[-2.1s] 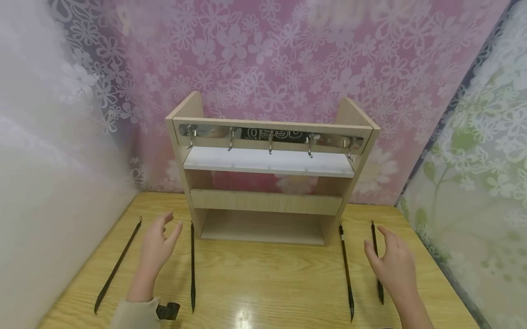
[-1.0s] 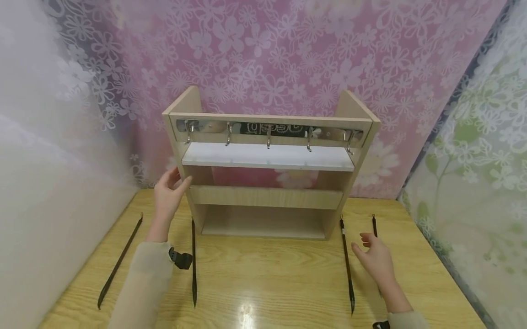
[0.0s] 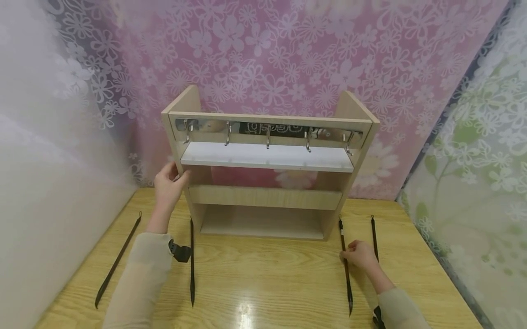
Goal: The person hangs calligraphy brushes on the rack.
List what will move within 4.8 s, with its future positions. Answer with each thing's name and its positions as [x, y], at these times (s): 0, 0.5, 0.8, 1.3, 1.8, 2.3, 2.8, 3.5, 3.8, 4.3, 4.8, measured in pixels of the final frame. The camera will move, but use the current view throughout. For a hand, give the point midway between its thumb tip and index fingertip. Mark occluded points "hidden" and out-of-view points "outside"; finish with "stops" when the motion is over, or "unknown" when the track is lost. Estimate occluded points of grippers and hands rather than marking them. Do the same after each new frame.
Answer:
brown calligraphy brush with white label: [346, 265] [346, 265] [345, 265] [348, 263] [350, 257] [352, 249] [356, 241] [354, 232] [350, 226] [345, 219] [341, 217]
right hand: [351, 250] [349, 254] [349, 254] [352, 250] [355, 244] [358, 239] [360, 234] [356, 229] [353, 225] [349, 219] [345, 217]

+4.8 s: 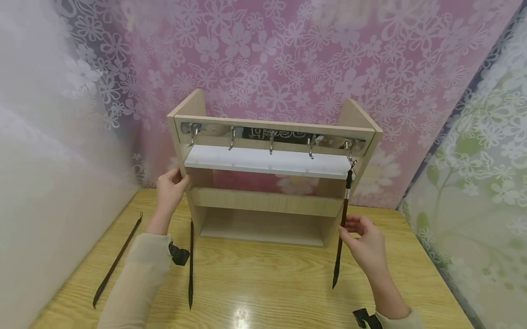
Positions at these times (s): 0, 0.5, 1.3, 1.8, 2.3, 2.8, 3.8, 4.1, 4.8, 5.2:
brown calligraphy brush with white label: [343, 224] [343, 224] [337, 220] [333, 212] [334, 206] stops
right hand: [347, 224] [346, 223] [342, 220] [335, 215] [336, 210] [336, 208] [335, 208] [335, 208] [339, 209] [344, 214]

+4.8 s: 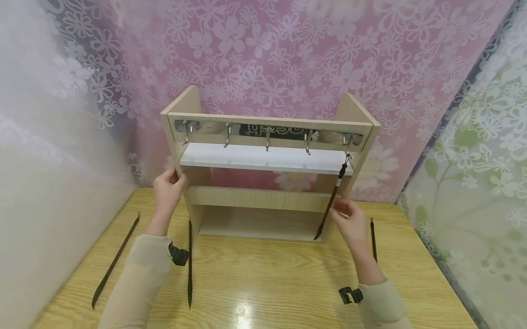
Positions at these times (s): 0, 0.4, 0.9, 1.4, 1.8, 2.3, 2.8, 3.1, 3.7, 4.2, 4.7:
right hand: [337, 205] [342, 210] [352, 216] [359, 222] [365, 226] [373, 233] [380, 239] [384, 243] [385, 249] [381, 250] [378, 252]

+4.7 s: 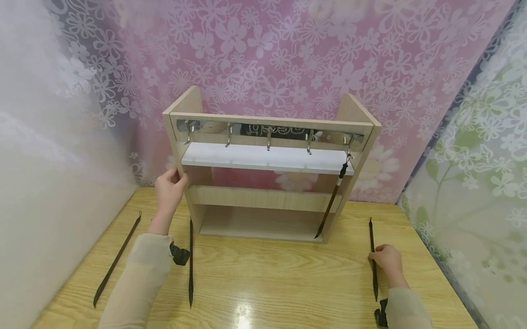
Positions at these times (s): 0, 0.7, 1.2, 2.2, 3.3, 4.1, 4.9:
black calligraphy brush: [373, 259] [374, 254] [371, 243] [365, 226] [335, 215] [315, 209] [312, 207]
right hand: [378, 252] [379, 248] [377, 240] [369, 228] [338, 224] [320, 219] unknown

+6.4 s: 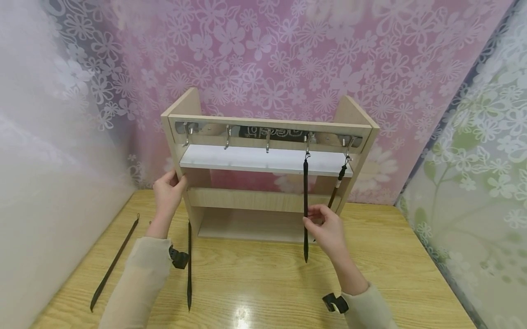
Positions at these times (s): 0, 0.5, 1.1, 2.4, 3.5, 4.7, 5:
black calligraphy brush: [306, 207] [304, 203] [299, 199] [300, 196] stops
right hand: [310, 214] [308, 211] [303, 207] [303, 205] [304, 205] [355, 192] [361, 187]

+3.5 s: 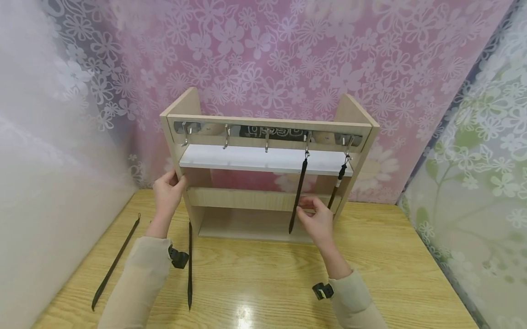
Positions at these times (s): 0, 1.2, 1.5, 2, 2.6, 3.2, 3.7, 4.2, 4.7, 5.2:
left hand: [192, 172] [192, 171] [191, 171] [191, 170] [191, 171] [189, 176] [177, 192] [158, 207] [145, 218] [137, 228]
right hand: [304, 205] [355, 192] [361, 186] [354, 178] stops

